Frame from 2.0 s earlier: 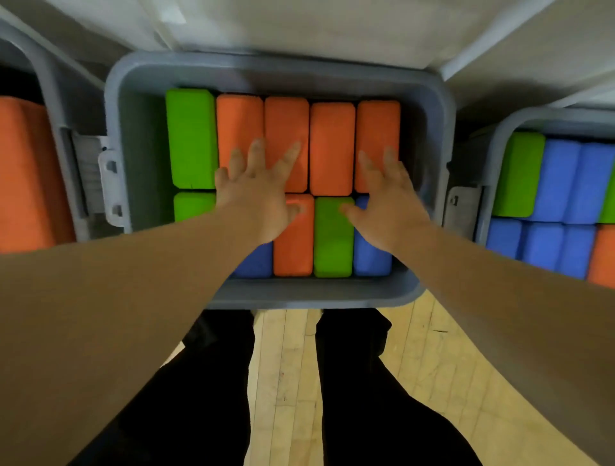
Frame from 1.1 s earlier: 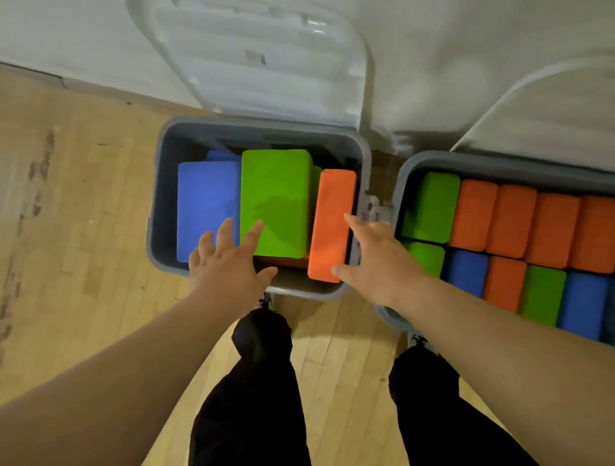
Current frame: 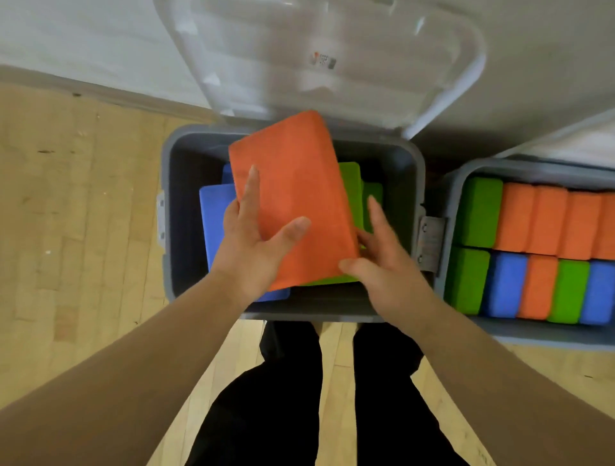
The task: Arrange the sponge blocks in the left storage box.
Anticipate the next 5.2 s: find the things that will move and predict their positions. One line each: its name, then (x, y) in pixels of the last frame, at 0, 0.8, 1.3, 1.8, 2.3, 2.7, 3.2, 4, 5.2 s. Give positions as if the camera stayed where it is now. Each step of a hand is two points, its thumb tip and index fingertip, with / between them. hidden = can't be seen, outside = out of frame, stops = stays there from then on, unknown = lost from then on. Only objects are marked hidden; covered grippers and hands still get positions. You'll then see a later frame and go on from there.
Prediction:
orange sponge block: (293, 197) (221, 201) (268, 199) (267, 201) (269, 201) (266, 205) (270, 203) stops
green sponge block: (344, 207) (306, 229) (330, 229) stops
scuffed green sponge block: (356, 210) (356, 210) (356, 210) (356, 210) (354, 220) (349, 199) (355, 207) stops
green sponge block: (373, 200) (373, 200) (373, 200) (373, 200) (373, 200) (373, 200) (379, 227) (369, 245) (375, 251)
left hand: (307, 217)/(249, 162) (274, 250)/(222, 177) (315, 247)/(274, 172) (314, 247)/(270, 171) (316, 243)/(272, 171) (318, 246)/(271, 176) (324, 242)/(276, 175) (325, 247)/(282, 181) (325, 244)/(282, 179)
right hand: (336, 261)/(367, 195) (328, 259)/(348, 211) (374, 224)/(379, 197) (353, 167)/(365, 169) (357, 186)/(370, 176) (353, 207)/(354, 192) (360, 202)/(372, 174) (355, 222)/(369, 212) (363, 229)/(379, 219)

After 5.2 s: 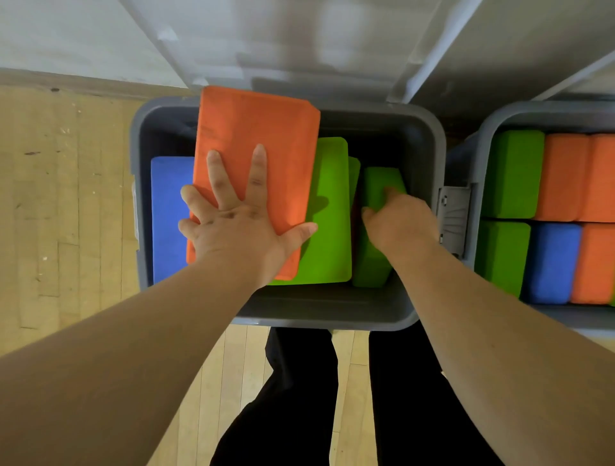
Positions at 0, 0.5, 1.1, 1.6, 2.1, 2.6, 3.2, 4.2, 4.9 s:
orange sponge block: (254, 181) (254, 181) (257, 180) (255, 180) (258, 178) (259, 184) (475, 148) (430, 169) (398, 156)
green sponge block: (379, 227) (393, 238) (398, 263) (395, 233) (383, 246) (378, 250) stops
left hand: (316, 224)/(255, 145) (318, 228)/(257, 148) (317, 229)/(256, 149) (312, 233)/(253, 145) (319, 230)/(257, 149) (272, 241)/(212, 162) (351, 236)/(312, 174) (335, 253)/(318, 189) (320, 244)/(312, 165)
right hand: (368, 206)/(388, 193) (368, 254)/(413, 224) (376, 267)/(418, 214) (383, 234)/(415, 172) (370, 251)/(397, 200) (318, 242)/(343, 198) (518, 201)/(567, 103) (421, 170)/(467, 90) (397, 223)/(393, 134)

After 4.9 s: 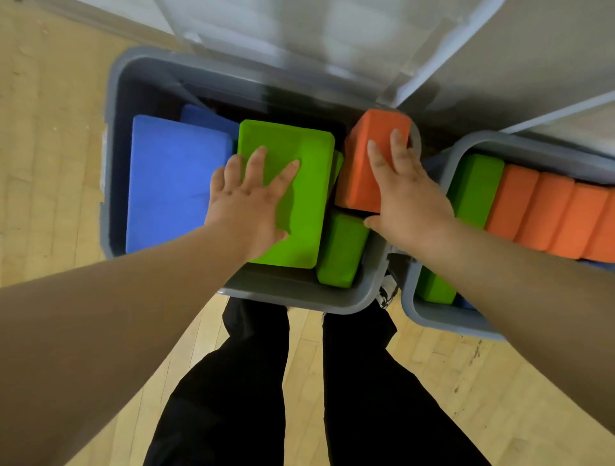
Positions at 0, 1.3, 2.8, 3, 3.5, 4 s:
green sponge block: (283, 192) (283, 192) (116, 191) (132, 188) (132, 188) (118, 200)
scuffed green sponge block: (335, 171) (335, 171) (335, 171) (285, 192) (285, 196) (253, 180)
left hand: (289, 228)/(294, 152) (290, 226)/(291, 151) (193, 236)/(139, 144) (214, 226)/(156, 148) (213, 217)/(161, 150) (160, 195)/(83, 97)
right hand: (362, 221)/(374, 138) (329, 235)/(348, 149) (243, 195)/(260, 164) (290, 198)/(337, 176) (291, 198)/(343, 164) (293, 173)/(362, 77)

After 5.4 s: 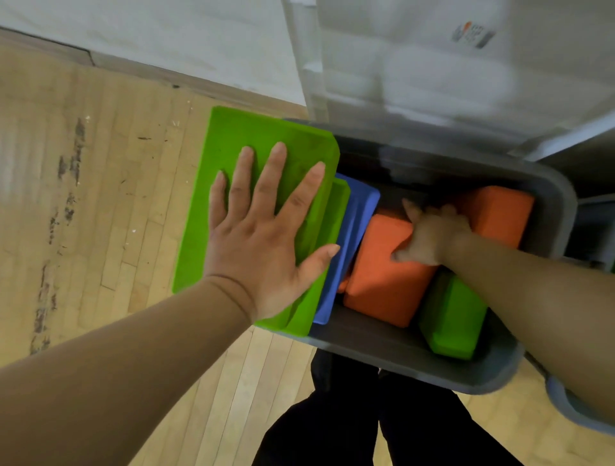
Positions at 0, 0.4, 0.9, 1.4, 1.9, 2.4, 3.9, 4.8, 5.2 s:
scuffed green sponge block: (258, 213) (259, 214) (255, 225) (254, 313) stops
orange sponge block: (389, 269) (399, 261) (506, 281) hidden (183, 272) (223, 372) (191, 394) (178, 382) (206, 374)
orange sponge block: hidden hidden (381, 301) (381, 301) (381, 301) (385, 279) (393, 308) (378, 449) (378, 449)
left hand: (331, 243)/(311, 166) (336, 246)/(315, 168) (340, 259)/(314, 149) (413, 273)/outside (308, 288)/(301, 183) (331, 267)/(326, 153) (303, 273)/(294, 156) (274, 281)/(252, 157) (285, 334)/(228, 186)
right hand: (390, 260)/(407, 197) (397, 269)/(402, 193) (489, 307)/outside unknown

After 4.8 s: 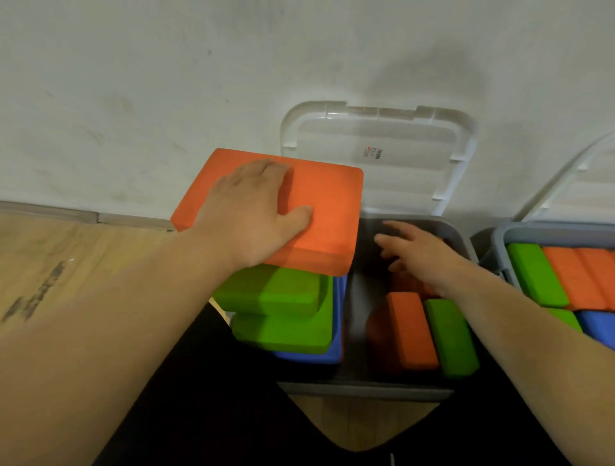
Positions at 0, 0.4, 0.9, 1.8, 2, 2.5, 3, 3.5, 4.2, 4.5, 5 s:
scuffed green sponge block: (272, 290) (272, 290) (272, 290) (272, 290) (272, 290) (272, 290) (272, 290) (297, 239) (417, 264) (409, 262) (405, 251)
orange sponge block: (274, 209) (296, 193) (415, 185) (398, 249) (393, 266) (377, 315) (364, 331) stops
left hand: (310, 204)/(286, 164) (324, 220)/(289, 147) (323, 251)/(306, 209) (319, 254)/(302, 212) (321, 254)/(304, 211) (321, 254)/(302, 211) (316, 252)/(299, 212) (300, 245)/(268, 213) (340, 297)/(318, 253) (341, 297)/(319, 251) (333, 278)/(314, 246)
right hand: (373, 238)/(383, 223) (363, 187)/(376, 155) (440, 195)/(503, 150) (406, 228)/(444, 193) (394, 242)/(423, 206) (357, 301)/(374, 262) (363, 339)/(363, 287) (320, 278)/(327, 223) (399, 239)/(427, 211) (393, 260)/(426, 203) (401, 227)/(415, 197)

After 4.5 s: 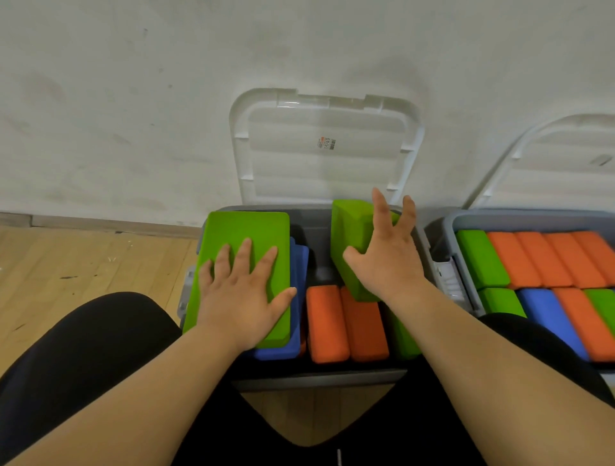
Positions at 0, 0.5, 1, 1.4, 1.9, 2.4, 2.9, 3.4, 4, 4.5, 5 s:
green sponge block: (242, 275) (242, 275) (242, 275) (242, 275) (279, 214) (329, 227) (325, 230) (347, 216) (348, 218) (336, 230) (325, 251)
scuffed green sponge block: (357, 245) (354, 235) (333, 239) (343, 270) stops
left hand: (295, 286)/(273, 242) (286, 267)/(268, 237) (281, 269)/(263, 242) (274, 262)/(260, 237) (269, 239)/(238, 207) (282, 305)/(268, 259) stops
right hand: (347, 247)/(376, 189) (355, 215)/(368, 186) (331, 247)/(341, 224) (305, 258)/(317, 234) (297, 255)/(312, 179) (334, 295)/(333, 202) (326, 208)/(341, 165) (356, 200)/(379, 149) (356, 196)/(376, 149) (339, 210)/(349, 165) (313, 243)/(326, 211)

